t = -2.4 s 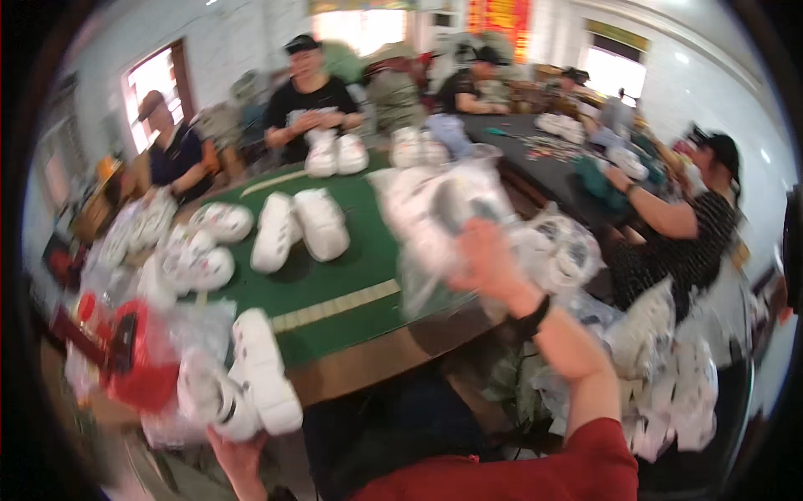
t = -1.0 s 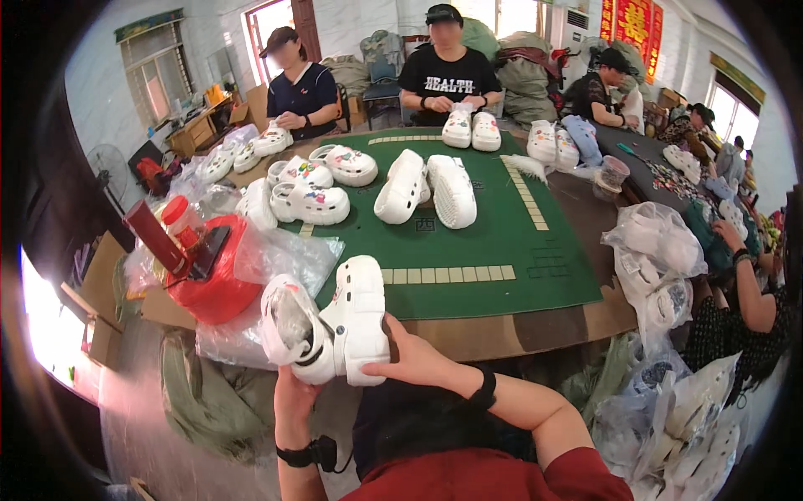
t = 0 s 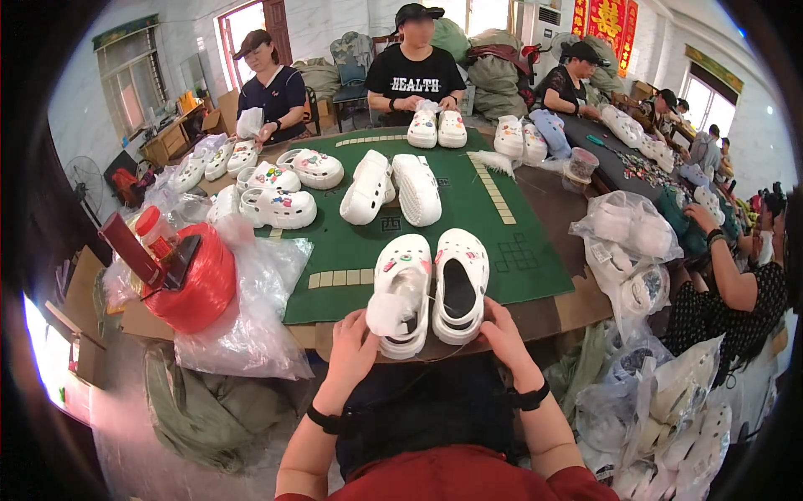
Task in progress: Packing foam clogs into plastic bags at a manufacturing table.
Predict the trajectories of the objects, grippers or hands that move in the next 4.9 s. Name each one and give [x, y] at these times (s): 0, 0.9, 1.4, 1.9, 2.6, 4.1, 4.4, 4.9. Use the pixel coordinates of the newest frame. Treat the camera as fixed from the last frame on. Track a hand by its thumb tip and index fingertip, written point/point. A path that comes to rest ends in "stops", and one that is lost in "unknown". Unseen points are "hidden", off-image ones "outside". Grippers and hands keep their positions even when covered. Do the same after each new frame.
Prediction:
white clog with charms: [401, 291] [391, 290] [395, 302] [395, 272] stops
clear plastic bag with handle: [393, 308] [392, 318] [438, 249] [429, 321] [391, 293] [370, 306] [373, 308] [364, 321]
left hand: [373, 332]/[367, 302] [408, 351]/[358, 304] [406, 343]/[349, 296] [360, 336]/[334, 292] [313, 334]/[327, 330] [337, 372]/[327, 336] [339, 372]/[342, 351] [339, 375]/[341, 365]
right hand: [478, 326]/[476, 302] [410, 318]/[408, 302] [496, 300]/[503, 287] [520, 311]/[519, 291] [466, 313]/[462, 298] [428, 304]/[434, 276] [432, 304]/[430, 270] [423, 287]/[434, 270]

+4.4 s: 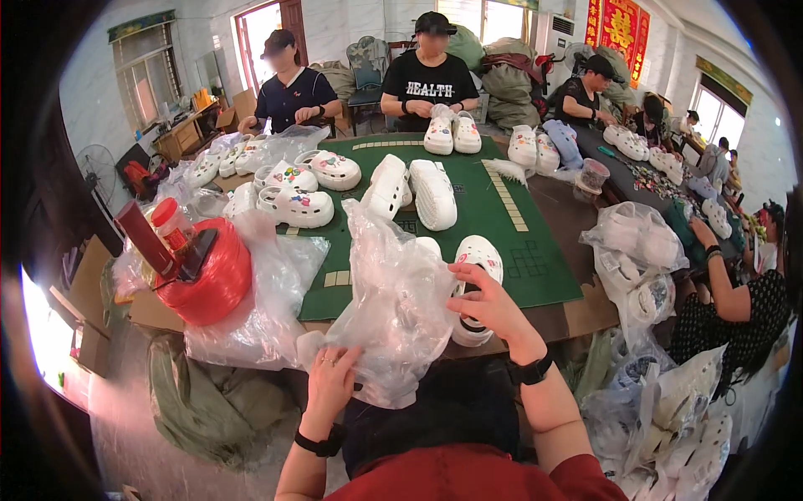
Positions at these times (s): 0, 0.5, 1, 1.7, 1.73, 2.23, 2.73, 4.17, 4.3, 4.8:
white clog with charms: [424, 269] [424, 269] [424, 269] [416, 285] [417, 286] [538, 287] [495, 392] [472, 372] [467, 385] [464, 373]
white clog with charms: [476, 286] [476, 286] [476, 286] [478, 277] [479, 278] [483, 296] [488, 317] [466, 305] [458, 312] [474, 308]
clear plastic bag with handle: [391, 307] [382, 320] [394, 292] [399, 275] [399, 276] [418, 271] [423, 247] [410, 241] stops
left hand: [353, 370]/[358, 349] [354, 372]/[356, 362] [349, 370]/[352, 361] [377, 322]/[367, 294] [379, 321]/[369, 292] [398, 316]/[389, 298] [434, 307]/[431, 294] [399, 310]/[404, 286] [402, 312]/[403, 290] [402, 326]/[407, 314]
right hand: [450, 304]/[449, 272] [441, 288]/[451, 273] [456, 241]/[465, 214] [443, 292]/[473, 279] [447, 291]/[475, 279] [567, 293]/[567, 274] [539, 373]/[520, 344] [507, 363]/[490, 332] [502, 370]/[484, 341] [499, 359]/[488, 336]

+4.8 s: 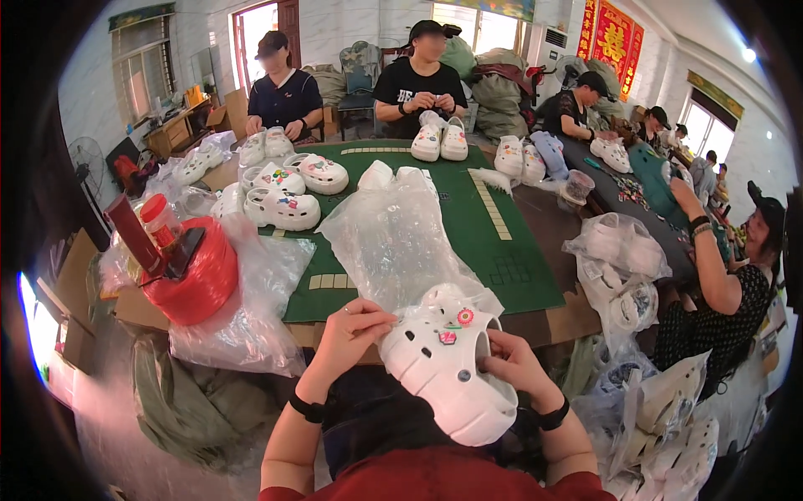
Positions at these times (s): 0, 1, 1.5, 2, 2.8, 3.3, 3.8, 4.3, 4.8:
white clog with charms: [447, 376] [435, 371] [423, 365] [391, 345] [392, 339] [386, 328] [387, 329] [387, 319] [387, 315]
white clog with charms: [457, 311] [467, 311] [457, 310] [441, 307] [449, 322] [461, 318] [471, 319] [464, 300] [438, 292]
clear plastic bag with handle: [397, 248] [395, 247] [386, 254] [365, 256] [382, 242] [415, 250] [433, 255] [438, 253] [422, 262]
left hand: [385, 329]/[390, 317] [385, 345]/[377, 318] [380, 364]/[370, 330] [372, 378]/[351, 337] [404, 412]/[350, 342] [379, 384]/[341, 323] [381, 391]/[336, 326] [371, 373]/[341, 331] [358, 354]/[357, 334]
right hand: [481, 362]/[470, 340] [470, 365]/[468, 341] [459, 358]/[461, 340] [418, 352]/[431, 322] [462, 313]/[460, 302] [456, 317]/[457, 304] [435, 382]/[449, 321] [441, 360]/[465, 326] [394, 388]/[408, 331]

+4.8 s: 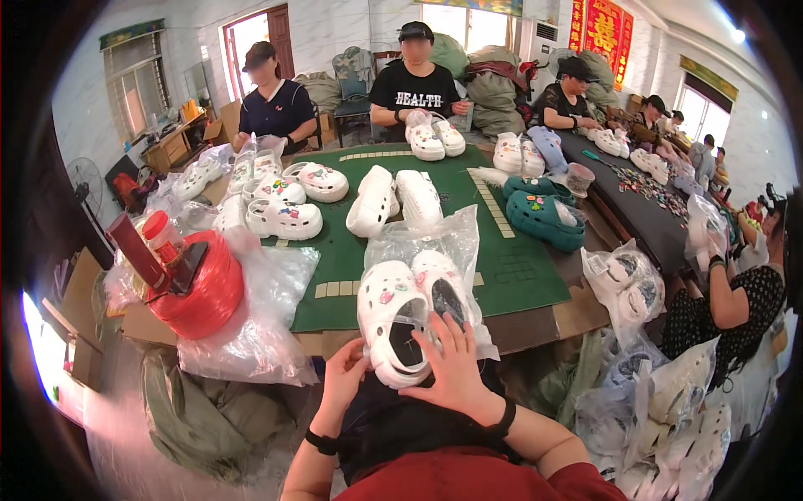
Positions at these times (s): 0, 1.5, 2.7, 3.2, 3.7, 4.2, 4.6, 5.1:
white clog with charms: [394, 321] [357, 264] stops
clear plastic bag with handle: [427, 266] [433, 298] stops
left hand: [367, 360]/[365, 340] outside/[359, 302] [334, 434]/[332, 297] [330, 411]/[338, 286] [332, 391]/[344, 285] [339, 369]/[354, 279] [343, 346]/[358, 276] [343, 326]/[363, 272]
right hand: [404, 392]/[416, 335] [452, 360]/[483, 311] stops

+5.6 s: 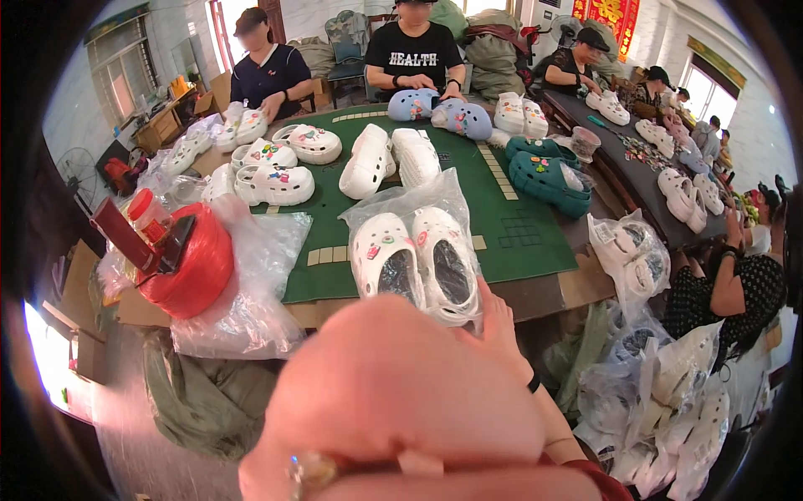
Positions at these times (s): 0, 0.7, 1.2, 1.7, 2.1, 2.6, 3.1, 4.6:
clear plastic bag with handle: [414, 245] [414, 245] [414, 245] [424, 260] [427, 266] [435, 278] [431, 285] [444, 277]
left hand: [327, 290]/[360, 235] [376, 257]/[403, 234] [407, 337]/[384, 244] [414, 340]/[364, 285] [393, 316]/[358, 278] [365, 355]/[335, 312] [353, 360]/[347, 330] [386, 349]/[372, 299]
right hand: [452, 330]/[482, 279] [450, 330]/[482, 278] [461, 332]/[496, 278] [448, 322]/[475, 268] [456, 312]/[480, 289] [513, 326]/[509, 320] [520, 328]/[522, 327] [417, 318]/[415, 269]

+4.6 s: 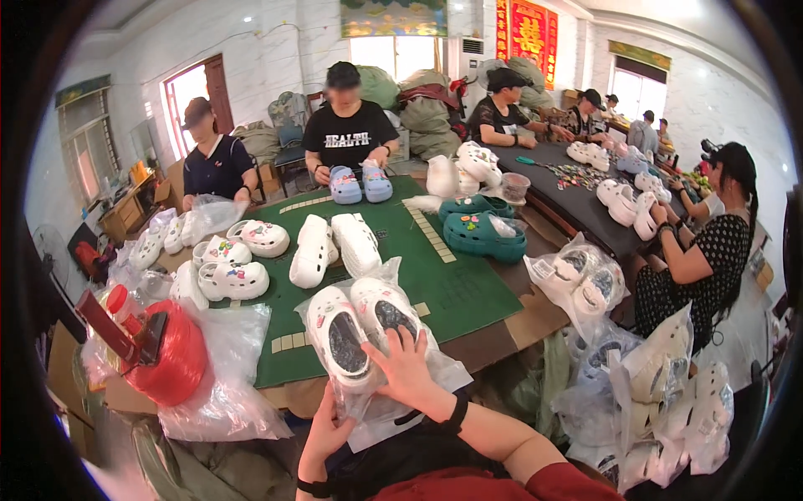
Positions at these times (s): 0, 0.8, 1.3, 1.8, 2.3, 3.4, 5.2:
white clog with charms: [339, 336] [343, 344] [380, 338] [525, 257] [521, 305] [604, 305] [598, 303]
white clog with charms: [391, 321] [389, 322] [433, 321] [573, 263] [568, 302] [631, 332] [612, 338]
clear plastic bag with handle: [374, 351] [373, 355] [419, 356] [549, 289] [549, 328] [593, 324] [592, 326]
left hand: [353, 418]/[332, 376] [359, 427]/[343, 388] [347, 422]/[336, 389] [344, 417]/[338, 390] [339, 415]/[332, 387] [339, 414]/[333, 389] [330, 290]/[301, 251]
right hand: [376, 388]/[363, 344] [383, 399]/[379, 363] [407, 395]/[411, 362] [526, 316]/[546, 284] [520, 359]/[534, 330] [565, 350]/[596, 334] [363, 272]/[379, 255]

